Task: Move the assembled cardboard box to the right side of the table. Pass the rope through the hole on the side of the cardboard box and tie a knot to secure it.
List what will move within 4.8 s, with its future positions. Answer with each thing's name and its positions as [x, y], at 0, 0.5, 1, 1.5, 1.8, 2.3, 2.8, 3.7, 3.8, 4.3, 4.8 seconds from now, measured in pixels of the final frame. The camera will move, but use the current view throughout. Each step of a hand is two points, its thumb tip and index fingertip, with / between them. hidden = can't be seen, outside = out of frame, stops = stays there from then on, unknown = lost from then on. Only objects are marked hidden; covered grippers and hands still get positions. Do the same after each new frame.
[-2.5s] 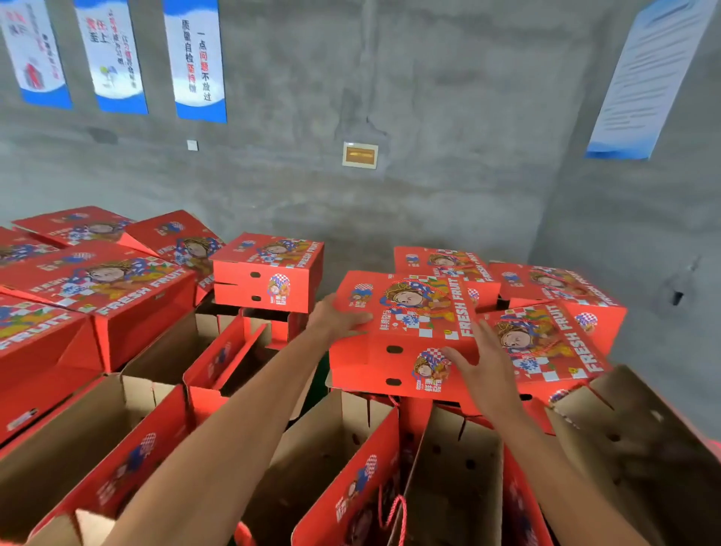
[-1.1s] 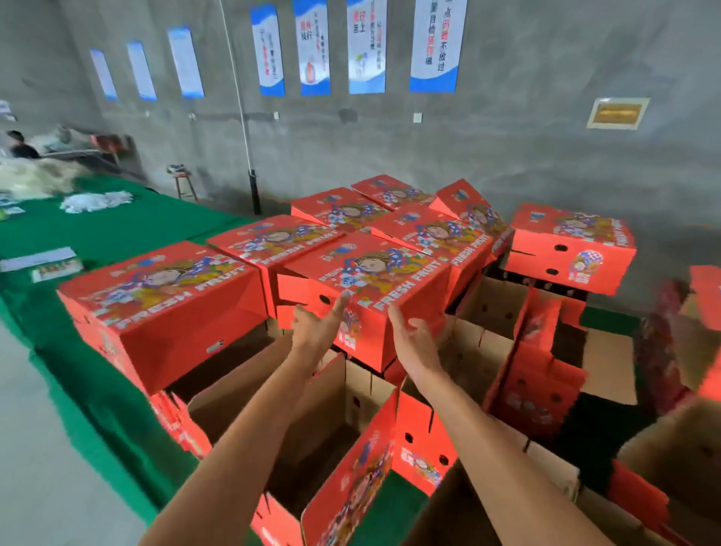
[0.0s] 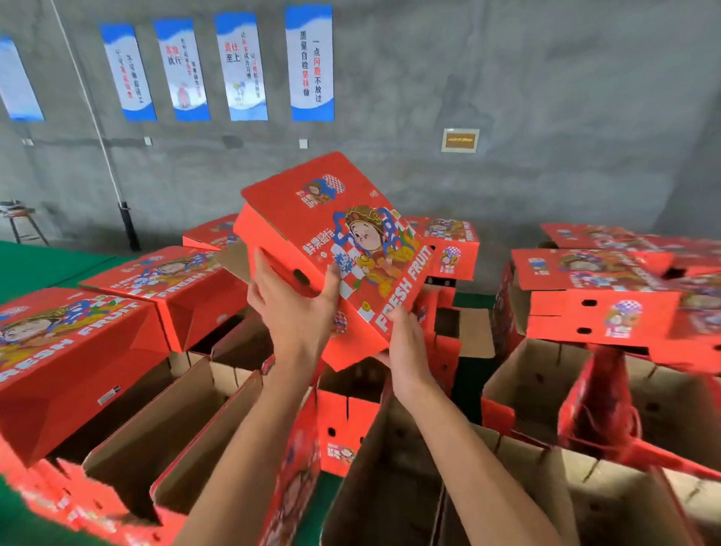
red cardboard fruit box: [336, 257] [703, 333] outside outside outside outside outside outside outside outside outside
left hand: [337, 263]/[270, 245] outside unknown
right hand: [389, 305]/[387, 301] outside outside outside outside outside outside outside outside outside outside

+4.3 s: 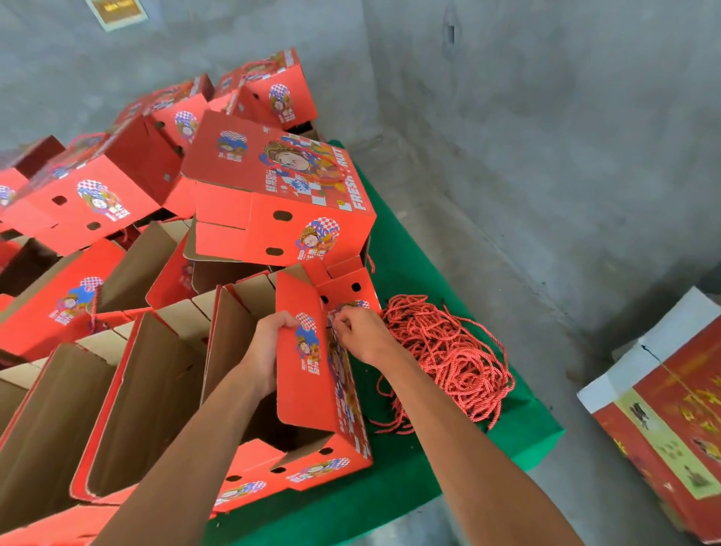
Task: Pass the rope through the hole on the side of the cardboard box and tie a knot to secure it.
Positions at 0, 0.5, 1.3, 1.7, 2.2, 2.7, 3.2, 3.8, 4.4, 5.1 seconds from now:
red cardboard fruit box: [295, 381] [287, 381] [268, 387] [268, 387] [268, 387] [268, 387] [268, 387] [277, 384] [281, 383] [282, 381]
red rope handle: [335, 322] [334, 324] [349, 273] [340, 278] [342, 261] [342, 269] [334, 292] [349, 359] [344, 374] [345, 369]
left hand: [300, 322]/[314, 326] [320, 332]/[326, 343] [302, 259]/[311, 268] [340, 297]/[365, 313] [352, 322]/[361, 336] [338, 274]/[343, 277] [337, 298]/[332, 303] [308, 322]/[337, 341] [293, 315]/[348, 357] [292, 362]/[302, 358]
right hand: [349, 327]/[346, 337] [331, 323]/[336, 340] [331, 244]/[333, 261] [340, 215]/[342, 201] [368, 156]/[343, 162] [351, 214]/[321, 229] [322, 284]/[335, 307] [347, 360]/[343, 371] [340, 364]/[348, 390] [392, 425]/[387, 409]

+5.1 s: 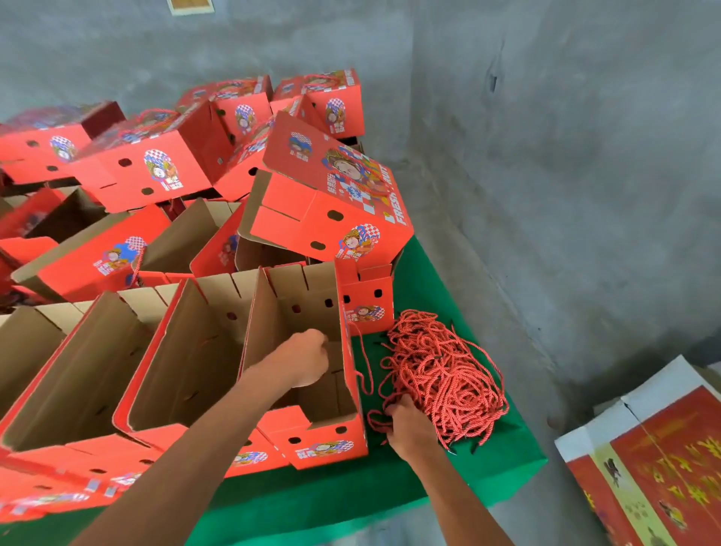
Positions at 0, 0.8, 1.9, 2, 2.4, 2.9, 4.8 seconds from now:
red cardboard fruit box: [306, 362] [303, 367] [345, 370] [345, 370] [362, 387] [335, 371] [338, 373]
red rope handle: [385, 417] [377, 328] [445, 383] [443, 388] [518, 394] [425, 349] [402, 335]
left hand: [318, 347]/[325, 346] [273, 428]/[274, 414] [358, 432]/[382, 349] [339, 410]/[357, 358] [393, 312]/[402, 293] [407, 307]/[401, 310] [384, 330]/[385, 345]
right hand: [390, 426]/[387, 411] [378, 275]/[376, 290] [451, 355]/[449, 358] [448, 356]/[445, 358] [559, 315]/[562, 311] [424, 337]/[415, 337] [399, 332]/[399, 347]

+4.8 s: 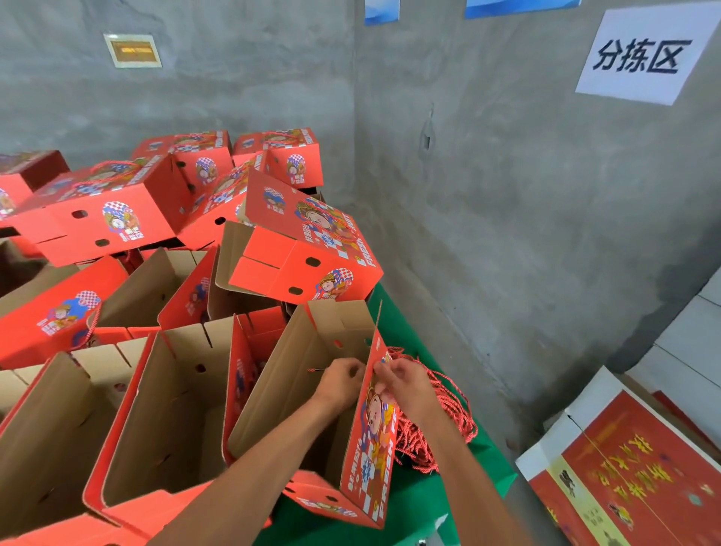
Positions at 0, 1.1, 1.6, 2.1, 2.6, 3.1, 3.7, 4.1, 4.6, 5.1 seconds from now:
red cardboard fruit box: [321, 414] [316, 410] [316, 410] [327, 405] [326, 405] [315, 402] [329, 406] [355, 344] [151, 286] [140, 275]
red rope handle: [381, 369] [392, 338] [410, 367] [386, 421] [382, 415] [371, 413] [375, 355] [378, 300] [49, 243] [45, 227]
left hand: [364, 366]/[366, 381] [389, 343]/[404, 350] [390, 366]/[379, 401] [360, 393]/[359, 399] [339, 365]/[372, 405] [349, 420]/[346, 433] [363, 379]/[381, 383] [278, 331]/[278, 349] outside outside
right hand: [378, 366]/[378, 381] [430, 294]/[420, 287] [396, 360]/[379, 381] [378, 425]/[371, 436] [370, 422]/[369, 443] [366, 418]/[364, 428] [388, 418]/[371, 449] [438, 336]/[422, 357] [230, 261]/[229, 256] [94, 250]/[136, 228]

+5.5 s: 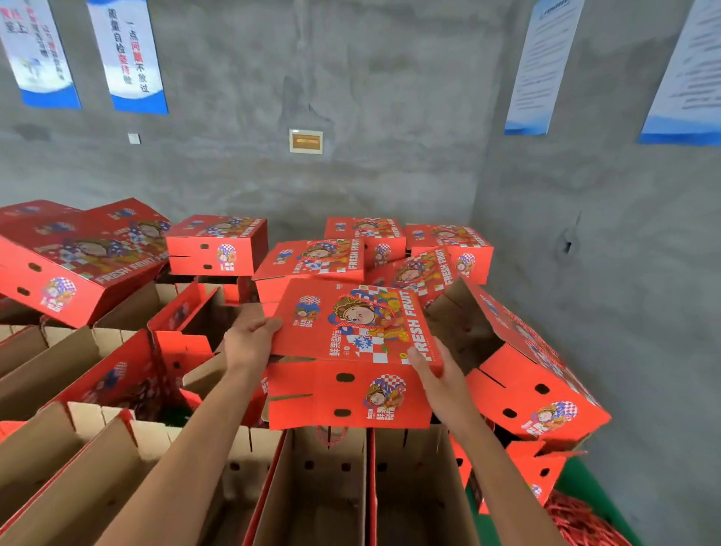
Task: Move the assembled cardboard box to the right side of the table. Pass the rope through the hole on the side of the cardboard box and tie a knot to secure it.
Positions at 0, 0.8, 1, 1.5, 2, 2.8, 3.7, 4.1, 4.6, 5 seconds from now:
red cardboard fruit box: [351, 349] [317, 346] stops
left hand: [280, 319]/[280, 319] outside outside outside outside unknown
right hand: [411, 346]/[418, 333] outside/[3, 401] outside outside outside [110, 530]/outside outside outside [567, 537]/outside outside

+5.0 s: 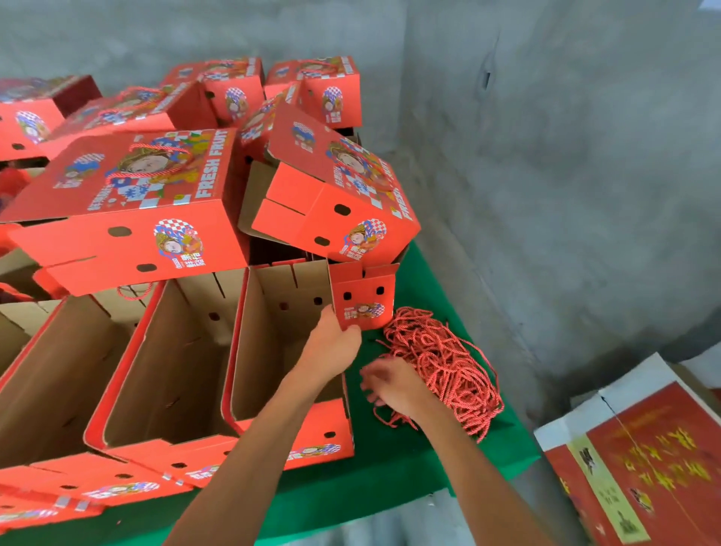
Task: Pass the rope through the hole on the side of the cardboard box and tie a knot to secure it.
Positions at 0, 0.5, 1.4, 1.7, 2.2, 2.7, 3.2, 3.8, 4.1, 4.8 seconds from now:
red cardboard fruit box: [291, 360] [293, 364] [310, 370] [303, 367] [301, 364] [301, 364] [300, 361] [292, 352] [293, 343] [301, 341]
red rope handle: hidden [380, 382] [346, 328] [344, 340] [350, 329] [345, 322] [346, 323] [374, 365] [373, 353] [392, 290]
left hand: [358, 325]/[361, 311] [347, 325]/[354, 329] [344, 307]/[349, 318] [338, 311]/[344, 322] [339, 311]/[342, 325] [341, 312]/[339, 325] [340, 310]/[340, 325] [327, 323]/[338, 335] [329, 324]/[330, 335] [382, 284]/[395, 296]
right hand: [370, 379]/[358, 383] [373, 403]/[375, 411] [344, 328]/[344, 325] [345, 337]/[340, 336] [354, 330]/[350, 323] [346, 324]/[344, 322] [349, 321]/[340, 327] [341, 320]/[337, 322] [362, 326]/[368, 329] [399, 238]/[396, 236]

